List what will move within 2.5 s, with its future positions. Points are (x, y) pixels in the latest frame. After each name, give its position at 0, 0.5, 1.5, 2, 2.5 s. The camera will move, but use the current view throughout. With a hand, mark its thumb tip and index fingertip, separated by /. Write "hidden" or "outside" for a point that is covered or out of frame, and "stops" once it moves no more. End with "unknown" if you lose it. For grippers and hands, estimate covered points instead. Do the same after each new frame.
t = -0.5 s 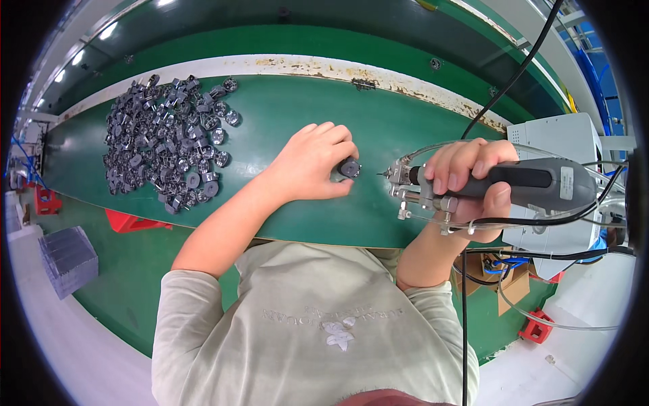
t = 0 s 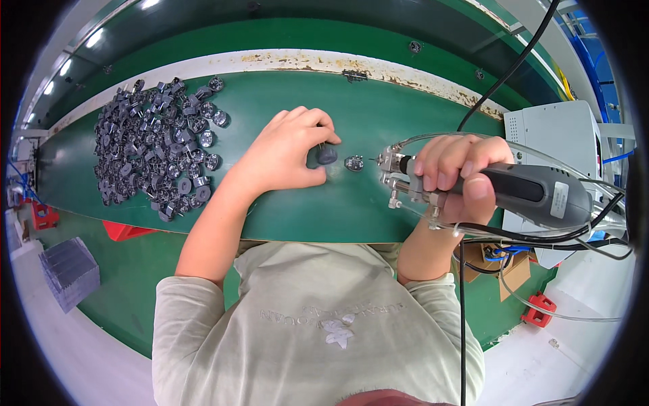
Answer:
gray electric screwdriver: (507, 187) (491, 180) (517, 218) (476, 186) (471, 192)
small round gray plastic part: (326, 154) (333, 164) stops
left hand: (325, 168)/(334, 143) (343, 173)/(348, 154) stops
right hand: (460, 182)/(472, 170) (425, 173)/(447, 162) (476, 238)/(480, 196) (425, 185)/(432, 170) (424, 194)/(425, 174)

